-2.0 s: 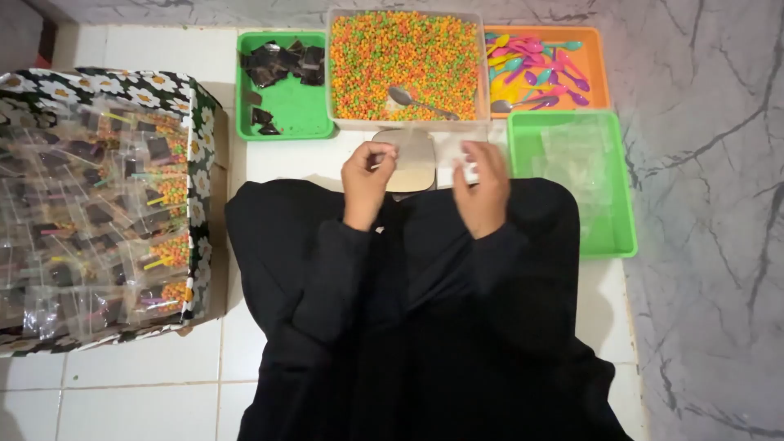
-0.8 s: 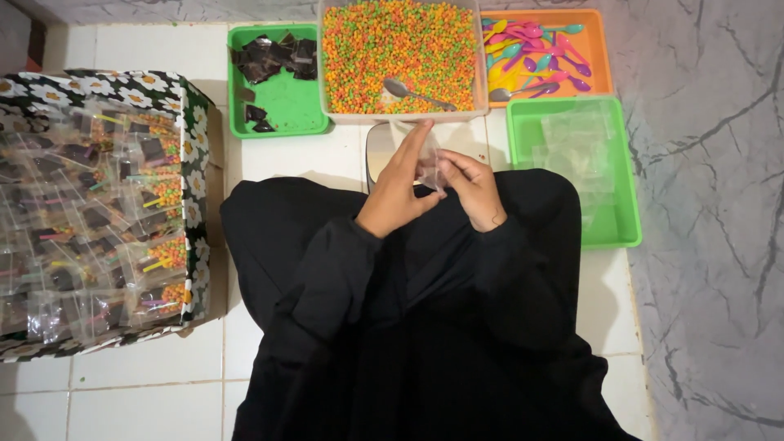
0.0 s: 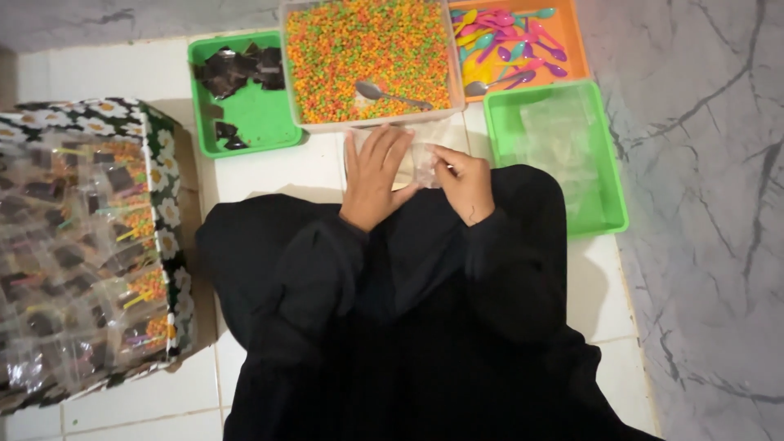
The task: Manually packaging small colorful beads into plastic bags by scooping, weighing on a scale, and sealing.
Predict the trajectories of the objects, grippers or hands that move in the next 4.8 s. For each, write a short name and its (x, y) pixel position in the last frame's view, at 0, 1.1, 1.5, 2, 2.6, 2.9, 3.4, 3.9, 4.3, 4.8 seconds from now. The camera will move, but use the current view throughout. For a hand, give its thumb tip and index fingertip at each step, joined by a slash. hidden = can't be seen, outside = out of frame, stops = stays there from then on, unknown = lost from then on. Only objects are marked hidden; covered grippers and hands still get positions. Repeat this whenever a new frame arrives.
clear plastic bag: (414, 159) (350, 107) (350, 110) (351, 109) (353, 113) (350, 113) (357, 126) (361, 134) (308, 89) (282, 90)
yellow plastic spoon: hidden hidden hidden hidden (475, 83) (471, 66) (374, 115) (359, 138) (305, 94) (292, 105)
metal scooping spoon: (387, 96) (387, 96) (387, 96) (387, 96) (387, 96) (387, 96) (387, 96) (387, 96) (387, 96) (404, 100)
left hand: (422, 185)/(411, 132) (369, 130)/(341, 78) (370, 132)/(342, 83) (371, 133)/(341, 81) (371, 133)/(344, 85) (371, 129)/(334, 79) (375, 150)/(350, 95) (372, 153)/(356, 103) (333, 106)/(290, 67) (310, 101)/(262, 63)
right hand: (441, 165)/(432, 147) (481, 86)/(481, 67) (482, 85)/(483, 78) (486, 81)/(489, 80) (496, 73)/(494, 70) (492, 71)/(486, 56) (395, 112)/(388, 102) (370, 140)/(367, 135) (410, 93)/(410, 104) (435, 108)/(437, 101)

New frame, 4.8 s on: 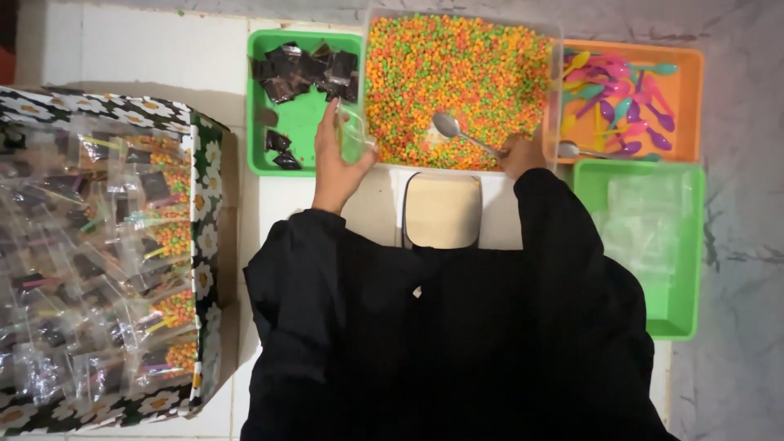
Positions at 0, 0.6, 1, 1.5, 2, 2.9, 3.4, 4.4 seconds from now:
clear plastic bag: (352, 135) (357, 134) (365, 136) (379, 140) (351, 121) (374, 140) (383, 137) (362, 131)
yellow plastic spoon: (359, 157) (339, 157) (326, 157) (346, 154) hidden hidden hidden hidden
metal scooping spoon: (467, 136) (448, 128) (470, 121) (455, 126) (473, 116) (457, 122) (444, 122) (438, 136)
left hand: (379, 153)/(338, 100) (391, 146)/(347, 95) (405, 150)/(380, 107) (426, 159)/(407, 108) (384, 125)/(333, 84) (419, 154)/(389, 103) (432, 150)/(400, 96) (394, 138)/(356, 96)
right hand: (498, 157)/(502, 149) (470, 120)/(467, 125) (520, 114)/(512, 121) (499, 116)/(493, 121) (509, 120)/(504, 121) (515, 119)/(504, 124) (485, 125)/(479, 122) (477, 141)/(467, 143)

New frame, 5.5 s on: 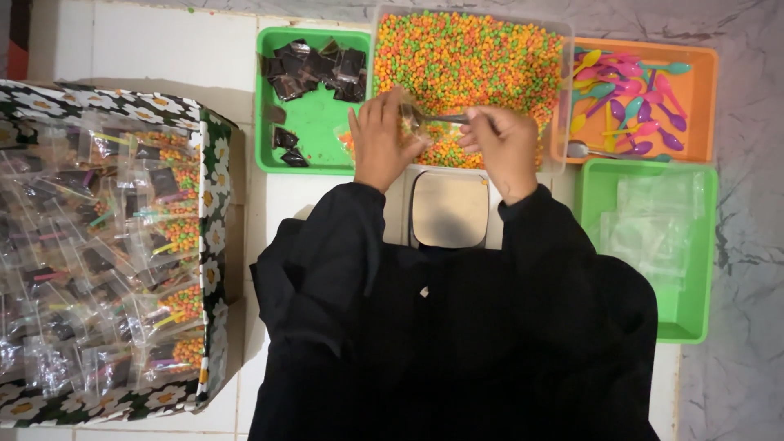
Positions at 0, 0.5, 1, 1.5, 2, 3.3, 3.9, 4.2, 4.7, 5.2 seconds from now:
clear plastic bag: (386, 126) (347, 106) (355, 125) (370, 129) (371, 115) (452, 284) (461, 207) (447, 201) stops
yellow plastic spoon: hidden hidden hidden hidden hidden (438, 271) (462, 194) (452, 189) stops
metal scooping spoon: (441, 118) (445, 126) (450, 120) (435, 115) (475, 117) (462, 123) stops
left hand: (427, 145)/(398, 87) (382, 113)/(333, 75) (392, 122)/(352, 83) (410, 143)/(383, 96) (410, 123)/(358, 78) (425, 239)/(400, 204) (432, 272)/(414, 266) (430, 266)/(411, 266) (427, 251)/(404, 249) (393, 207)/(382, 188)
right hand: (473, 115)/(469, 112) (479, 131)/(474, 129) (497, 124)/(489, 127) (480, 107)/(473, 109) (527, 126)/(522, 132) (473, 209)/(477, 204) (495, 183)/(497, 183) (493, 184)/(483, 189) (480, 181)/(479, 184) (475, 192)/(483, 185)

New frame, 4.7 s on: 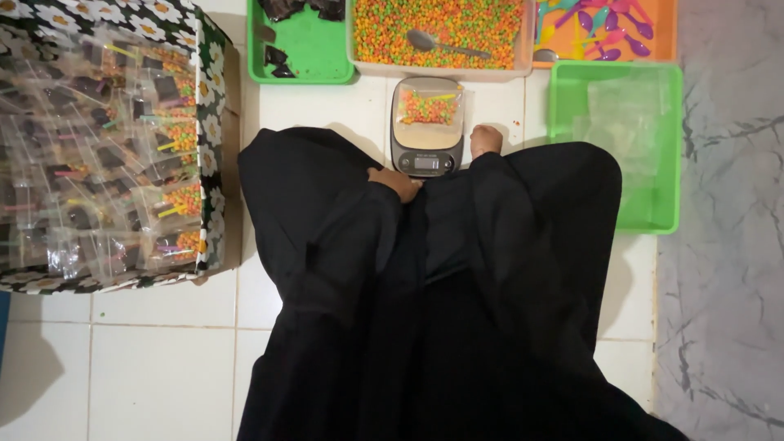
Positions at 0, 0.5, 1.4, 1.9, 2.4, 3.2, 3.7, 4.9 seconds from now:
clear plastic bag: (430, 109) (430, 109) (433, 116) (332, 89) (236, 69) (179, 71) (253, 68) (419, 202)
yellow plastic spoon: (435, 99) (435, 99) (436, 105) (325, 82) (221, 74) hidden hidden (403, 191)
small dark sachet: (283, 71) (283, 71) (283, 71) (283, 71) (282, 71) (281, 71) (361, 83) (442, 156)
left hand: (420, 179)/(400, 185) (380, 122)/(371, 111) (320, 106)/(308, 111) (333, 136)/(286, 86) (286, 105)/(243, 87) (259, 90)/(210, 90) (316, 95)/(268, 70) (442, 193)/(406, 135)
right hand: (470, 129)/(469, 133) (466, 138)/(474, 133) (470, 129)/(473, 116) (381, 102)/(367, 87) (320, 73)/(316, 62) (283, 75)/(286, 74) (372, 92)/(370, 79) (450, 139)/(452, 127)

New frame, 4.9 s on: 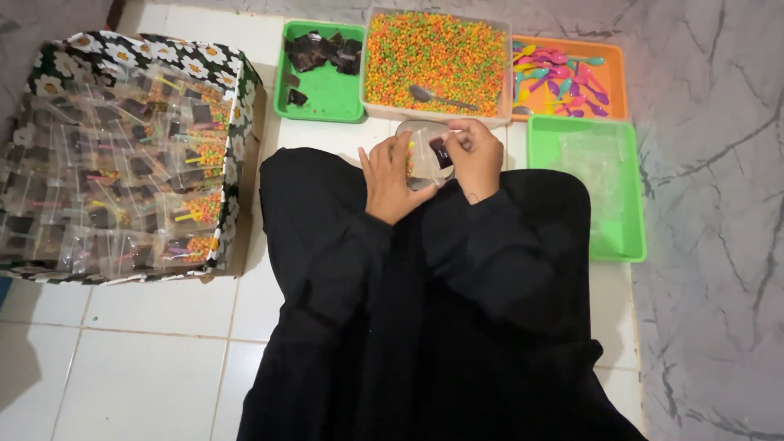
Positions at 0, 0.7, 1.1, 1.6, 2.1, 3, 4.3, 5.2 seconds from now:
clear plastic bag: (423, 154) (429, 166) (429, 172) (425, 194) (428, 196) (422, 183) (183, 134) (203, 123)
yellow plastic spoon: (409, 149) (420, 159) (422, 167) hidden hidden hidden (171, 143) (188, 116)
small dark sachet: (440, 152) (429, 178) (430, 188) (437, 187) (439, 186) (430, 165) (153, 122) (182, 104)
left hand: (439, 187)/(410, 132) (445, 195)/(415, 142) (453, 202)/(419, 147) (431, 174)/(430, 168) (431, 172)/(431, 167) (428, 153)/(426, 150) (133, 138)/(126, 138) (238, 124)/(233, 114)
right hand: (447, 138)/(448, 128) (435, 171)/(446, 132) (431, 179)/(438, 138) (454, 172)/(457, 140) (447, 172)/(447, 170) (433, 155)/(434, 155) (451, 168)/(451, 163) (451, 189)/(452, 184)

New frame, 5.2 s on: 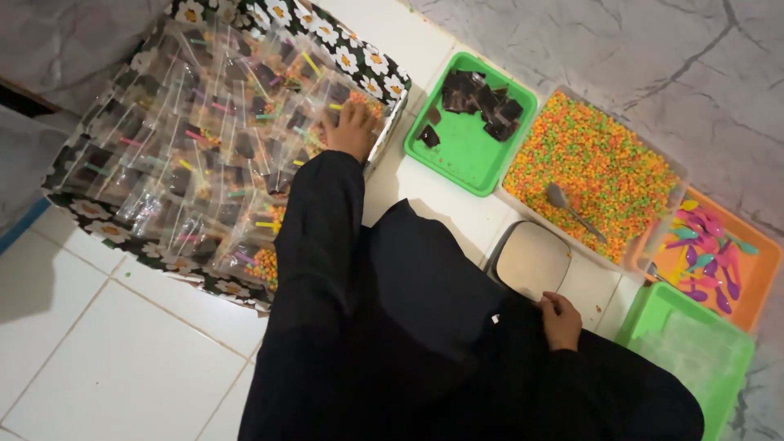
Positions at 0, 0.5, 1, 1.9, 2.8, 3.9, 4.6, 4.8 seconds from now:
clear plastic bag: hidden hidden hidden (663, 397) outside (660, 332) (643, 313) (645, 318)
left hand: (374, 132)/(372, 119) (413, 125)/(411, 105) (470, 241)/(466, 219) (475, 228)/(465, 207) (468, 228)/(459, 207) (617, 353)/(670, 302) (600, 298)/(605, 277) (605, 297)/(603, 282)
right hand: (542, 298)/(544, 292) (537, 296)/(539, 289) (608, 319)/(614, 310) (629, 401)/(659, 415) outside (670, 345)/(701, 343) (698, 351)/(706, 347) (655, 346)/(687, 340)

